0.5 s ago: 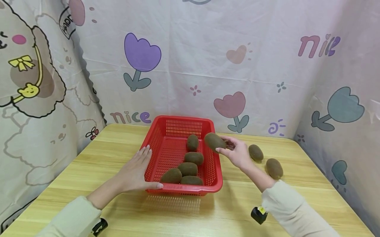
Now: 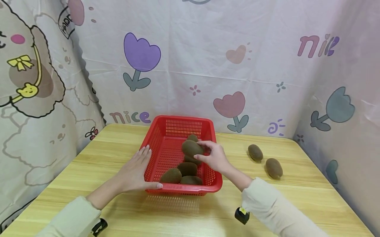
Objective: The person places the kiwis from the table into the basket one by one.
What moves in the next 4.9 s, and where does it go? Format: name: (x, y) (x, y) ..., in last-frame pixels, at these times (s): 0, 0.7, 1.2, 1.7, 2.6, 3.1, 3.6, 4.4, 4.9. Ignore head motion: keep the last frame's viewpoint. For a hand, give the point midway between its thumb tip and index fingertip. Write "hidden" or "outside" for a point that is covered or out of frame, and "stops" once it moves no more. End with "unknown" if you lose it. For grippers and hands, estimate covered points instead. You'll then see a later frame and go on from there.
brown kiwi: (192, 149) (173, 160) (173, 143) stops
brown kiwi: (274, 168) (274, 168) (274, 168) (274, 168) (274, 168) (273, 168) (271, 168) (262, 157) (251, 150)
right hand: (191, 150) (173, 160) (189, 150) (219, 144) (279, 159) (275, 167) (272, 168) (263, 157) (250, 148)

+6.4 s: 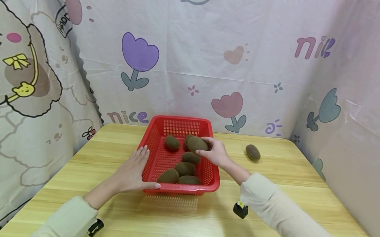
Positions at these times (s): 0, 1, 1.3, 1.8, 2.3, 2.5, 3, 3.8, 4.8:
brown kiwi: (198, 145) (170, 163) stops
brown kiwi: (253, 153) (253, 153) (253, 153) (253, 153) (253, 153) (253, 153) (253, 152) (252, 154) (241, 150)
right hand: (194, 146) (179, 152) (197, 142) (226, 140) (245, 144) (249, 147) (253, 153) (252, 156) (241, 151)

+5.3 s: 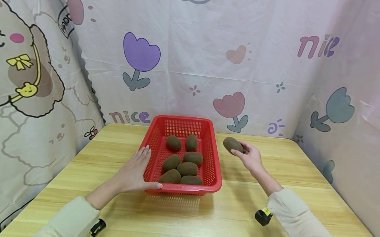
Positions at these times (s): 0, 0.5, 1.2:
brown kiwi: (233, 146) (216, 143) (185, 146)
right hand: (232, 146) (214, 144) (182, 147)

